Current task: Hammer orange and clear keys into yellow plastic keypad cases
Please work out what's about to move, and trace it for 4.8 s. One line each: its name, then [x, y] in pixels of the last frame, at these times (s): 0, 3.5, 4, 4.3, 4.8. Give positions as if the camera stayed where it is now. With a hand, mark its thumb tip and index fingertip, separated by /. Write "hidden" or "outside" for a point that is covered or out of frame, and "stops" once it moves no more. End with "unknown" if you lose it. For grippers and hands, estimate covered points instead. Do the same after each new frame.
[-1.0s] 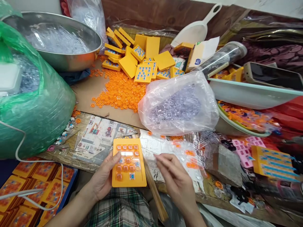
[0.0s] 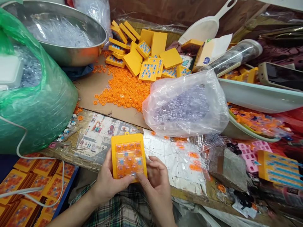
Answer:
yellow keypad case with orange keys: [129, 158] [96, 141] hidden hidden hidden
yellow keypad case with blue switches: hidden [124, 120] [124, 133] [124, 141] [125, 157]
left hand: [133, 175]/[121, 151] [130, 134]/[121, 112] unknown
right hand: [141, 172]/[147, 167] [151, 165]/[159, 158] [148, 165]/[154, 162] [150, 167]/[157, 161] outside

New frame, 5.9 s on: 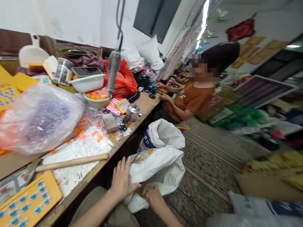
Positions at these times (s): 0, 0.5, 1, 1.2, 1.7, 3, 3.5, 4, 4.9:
white woven sack with orange parts: [154, 173] [152, 182] [151, 181] [155, 180] [147, 183] [142, 175] [141, 172] [143, 173] [142, 175]
left hand: [136, 185]/[129, 159] [125, 171]/[125, 174] [126, 166]/[126, 169] [130, 166]/[130, 170] [122, 169]/[121, 171] [128, 187]/[134, 179] [125, 182]/[126, 173] [125, 181]/[125, 171] [124, 184]/[125, 173]
right hand: [142, 198]/[141, 192] [146, 203]/[144, 195] [138, 206]/[137, 197] [151, 209]/[151, 202] [155, 215]/[150, 199] [182, 174]/[183, 172] [146, 184]/[146, 179] [170, 174]/[170, 174] [136, 208]/[135, 200]

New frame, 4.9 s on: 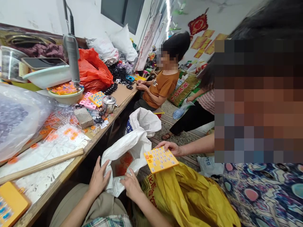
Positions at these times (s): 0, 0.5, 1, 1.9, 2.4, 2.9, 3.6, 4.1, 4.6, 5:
yellow keypad case with blue switches: [10, 204] [10, 204] [10, 204] [10, 204] [10, 204] [10, 204] [10, 204] [10, 204] outside [2, 194]
wooden-handled hammer: [38, 168] [38, 168] [38, 168] [38, 168] [38, 168] [38, 168] [11, 166] [35, 152] outside outside
white woven sack with orange parts: [124, 159] [123, 160] [122, 159] [125, 158] [130, 165] [127, 163] [23, 144] stops
left hand: [108, 170]/[108, 161] [106, 170]/[105, 160] [106, 169]/[105, 159] [109, 172]/[108, 161] [111, 172]/[109, 160] [110, 170]/[107, 157] outside outside outside outside
right hand: [121, 187]/[120, 181] [167, 190]/[172, 191] [170, 192]/[175, 188] [120, 182]/[120, 175] unknown

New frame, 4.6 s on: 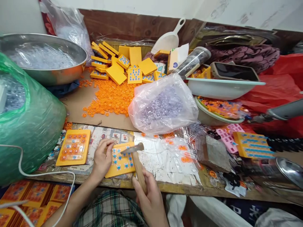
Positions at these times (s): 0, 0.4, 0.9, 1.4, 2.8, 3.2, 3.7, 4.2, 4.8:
yellow keypad case with blue switches: [121, 160] [127, 160] [130, 161] stops
wooden-handled hammer: [148, 152] [136, 144] [153, 161] [177, 183] hidden [160, 157] [157, 164] [149, 163] [156, 168]
left hand: [111, 145]/[115, 144] [117, 160]/[118, 157] [109, 149]/[112, 144] [134, 147]/[138, 136] [110, 116]/[114, 115] [114, 121]/[115, 120] [131, 146]/[133, 136] [131, 148]/[130, 134] [122, 117]/[122, 116]

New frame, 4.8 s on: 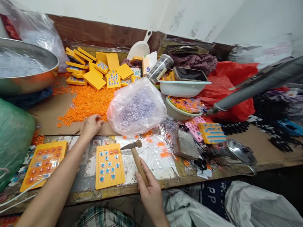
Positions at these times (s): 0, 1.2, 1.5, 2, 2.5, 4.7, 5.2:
wooden-handled hammer: [139, 166] [118, 159] [142, 165] [140, 167] [133, 166] [150, 171] [150, 171]
left hand: [102, 121]/[102, 120] [104, 141]/[106, 143] [97, 140]/[103, 139] [105, 151]/[106, 134] [107, 151]/[103, 132] unknown
right hand: [138, 172]/[139, 159] [118, 170]/[118, 152] [142, 173]/[143, 159] [138, 175]/[137, 160] [130, 174]/[129, 158] unknown

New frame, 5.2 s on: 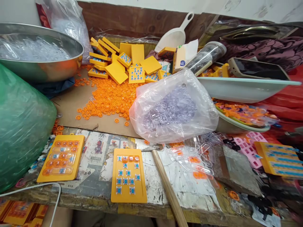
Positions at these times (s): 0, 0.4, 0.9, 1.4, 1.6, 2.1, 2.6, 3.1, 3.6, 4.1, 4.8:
wooden-handled hammer: [168, 188] [168, 188] [166, 180] [153, 185] [152, 180] [149, 182] [161, 180] [160, 163] [158, 174] [154, 179] [149, 178]

